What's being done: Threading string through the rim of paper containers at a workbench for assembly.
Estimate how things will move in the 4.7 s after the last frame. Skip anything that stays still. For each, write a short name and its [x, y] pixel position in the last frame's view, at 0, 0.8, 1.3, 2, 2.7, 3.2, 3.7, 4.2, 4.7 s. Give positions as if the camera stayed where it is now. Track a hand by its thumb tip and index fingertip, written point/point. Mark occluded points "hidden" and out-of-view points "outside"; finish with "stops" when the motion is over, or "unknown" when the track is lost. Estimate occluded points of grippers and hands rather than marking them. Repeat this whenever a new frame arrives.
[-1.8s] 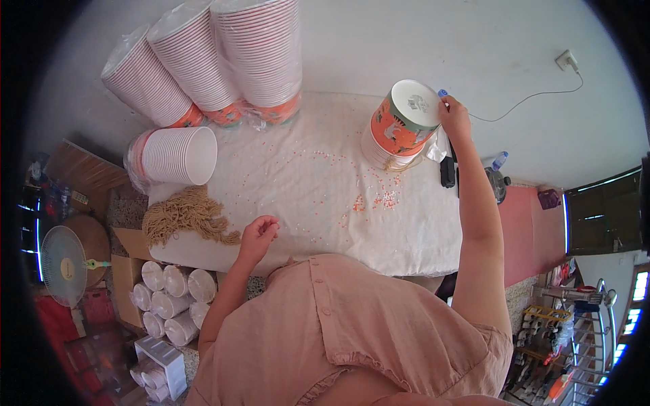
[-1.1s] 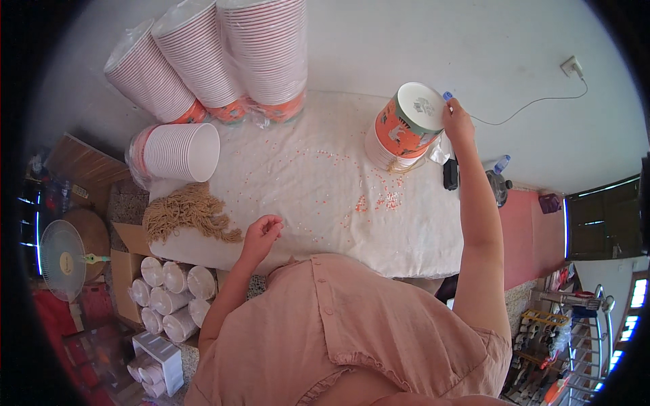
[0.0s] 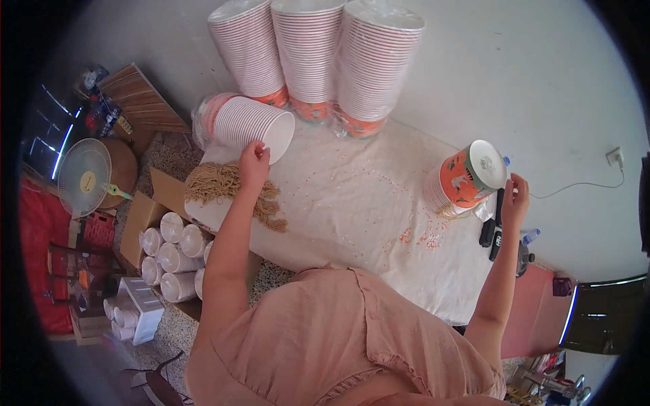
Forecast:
orange paper bucket with white interior: [277, 137] [275, 138] [288, 143] [365, 191] [374, 226] [372, 210] stops
left hand: [267, 150]/[263, 147] [265, 145]/[258, 142] [278, 158]/[271, 153] [324, 188]/[326, 188] [347, 219]/[353, 207] [357, 243]/[358, 237] [307, 221]/[307, 212] [274, 198]/[273, 196] [278, 195]/[278, 194]
right hand: [509, 181]/[511, 175] [387, 251]/[387, 247] [381, 256]/[381, 252] [380, 234]/[381, 223] [410, 237]/[413, 227] [374, 248]/[371, 243] [357, 246]/[358, 244] stops

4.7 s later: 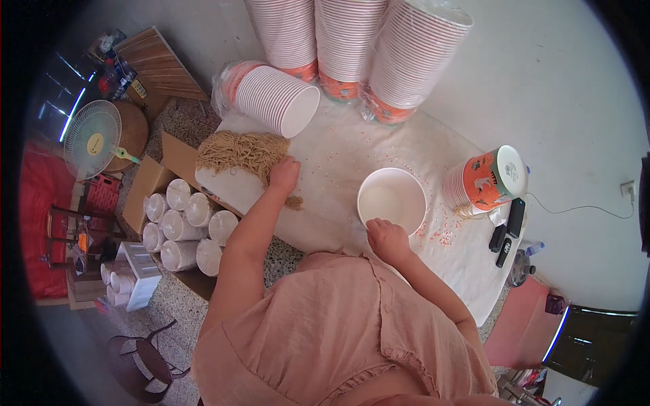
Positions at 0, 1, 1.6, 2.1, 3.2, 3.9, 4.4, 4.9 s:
orange paper bucket with white interior: [391, 202] [400, 192] [400, 192] [400, 192] [398, 196] stops
left hand: [295, 171]/[295, 170] [365, 206]/[368, 202] [374, 213]/[377, 203] [376, 214]/[377, 213] [357, 209]/[355, 208] [372, 201]/[369, 200] [370, 203]/[368, 201] [361, 214]/[360, 211]
right hand: [372, 232]/[374, 230] [379, 218]/[382, 206] [383, 217]/[382, 214] [388, 207]/[391, 210] [388, 227]/[390, 221] [391, 220]/[391, 214] [386, 222]/[388, 218] [377, 222]/[380, 219]

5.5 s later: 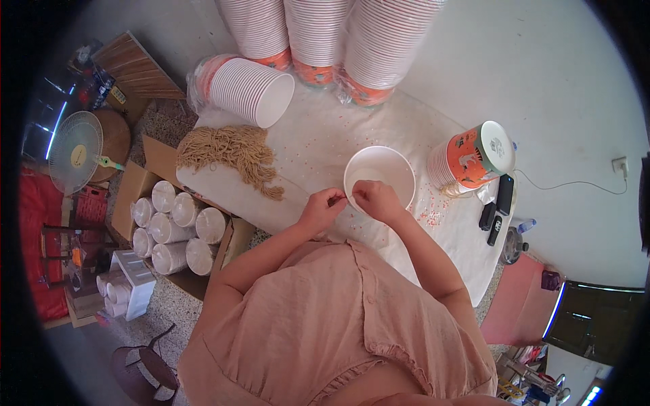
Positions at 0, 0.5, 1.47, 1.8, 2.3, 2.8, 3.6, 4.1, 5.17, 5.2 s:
piece of tan string: [348, 196] [390, 190] [361, 192] [363, 194] [354, 195] [355, 193] [357, 192] stops
left hand: [344, 201]/[344, 197] [325, 197]/[325, 196] [313, 183]/[323, 180] [323, 181]/[338, 171] [344, 194]/[345, 193] [353, 200]/[353, 203] [354, 195]/[353, 196] [349, 189]/[347, 187] [354, 186]/[354, 190] [354, 186]/[354, 190]
right hand: [359, 196]/[361, 194] [471, 186]/[472, 185] [374, 192]/[376, 193] [376, 195]/[378, 194] [365, 199]/[363, 189] [362, 196]/[362, 194] [362, 192]/[364, 192] [373, 185]/[374, 186] [365, 196]/[367, 191] [365, 196]/[367, 191]

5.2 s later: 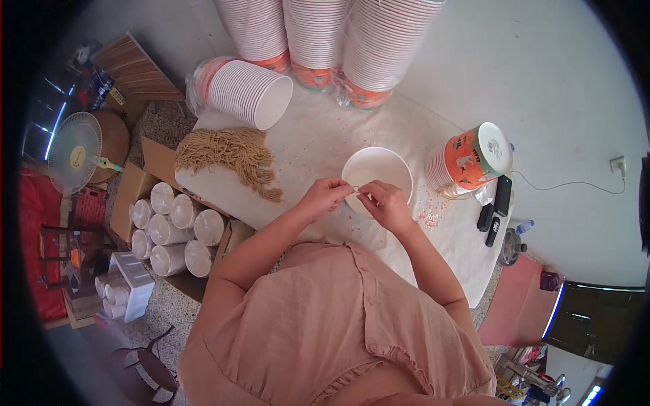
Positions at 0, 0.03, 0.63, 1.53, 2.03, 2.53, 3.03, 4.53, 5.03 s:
piece of tan string: [356, 190] [356, 190] [356, 197] [353, 199] [349, 196] [347, 198] [350, 195] [352, 198] [354, 204]

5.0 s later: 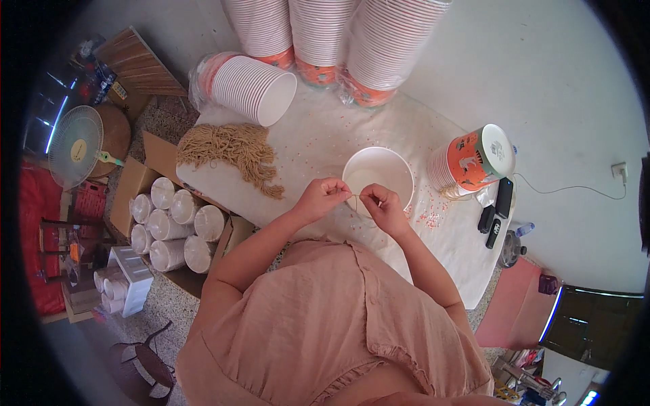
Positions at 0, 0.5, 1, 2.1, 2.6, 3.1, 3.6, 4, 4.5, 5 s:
orange paper bucket with white interior: [378, 179] [378, 179] [378, 179] [378, 179] [378, 179] [380, 181] [389, 175] stops
piece of tan string: [356, 202] [360, 203] [366, 205] [346, 212] [347, 225] [349, 212] [355, 208] stops
left hand: [349, 195]/[347, 195] [347, 196]/[346, 195] [357, 199]/[358, 196] [337, 200]/[338, 200] [345, 210]/[347, 213] [348, 194]/[349, 195] [362, 193]/[360, 192] [364, 194]/[362, 192] [366, 194]/[365, 197] [369, 194]/[368, 194]
right hand: [364, 199]/[364, 198] [369, 198]/[369, 197] [373, 194]/[373, 192] [360, 227]/[361, 229] [357, 239]/[358, 238] stops

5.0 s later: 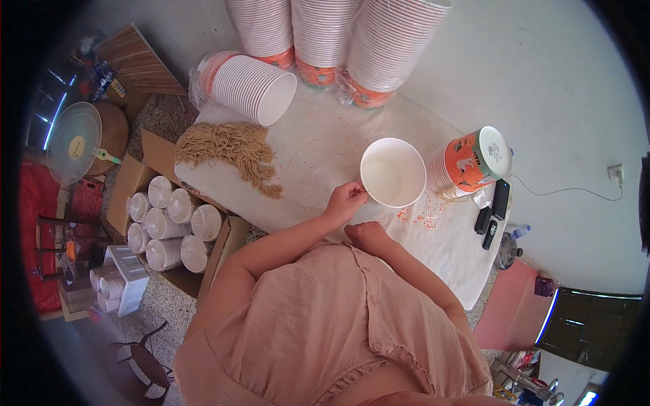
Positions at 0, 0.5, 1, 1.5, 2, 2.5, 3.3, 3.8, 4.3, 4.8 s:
orange paper bucket with white interior: [392, 175] [394, 171] [395, 170] [390, 176] [367, 170] stops
piece of tan string: [355, 211] [354, 211] [387, 195] [378, 185] [365, 179] [365, 167] [373, 166] [356, 170] stops
left hand: [367, 194]/[366, 194] [367, 190]/[367, 190] [366, 206]/[365, 209] [359, 178]/[355, 184] [347, 153]/[345, 154] [374, 198]/[378, 202] [354, 203]/[355, 207] [364, 201]/[363, 206] [357, 183]/[360, 206] [361, 191]/[361, 202]
right hand: [351, 240]/[355, 235] [355, 237]/[358, 236] [398, 200]/[400, 201] [402, 200]/[402, 200] [392, 207]/[388, 193] [394, 187]/[389, 175] [411, 183]/[412, 168] [371, 207]/[369, 198] [376, 199]/[376, 197] [373, 201]/[373, 198]

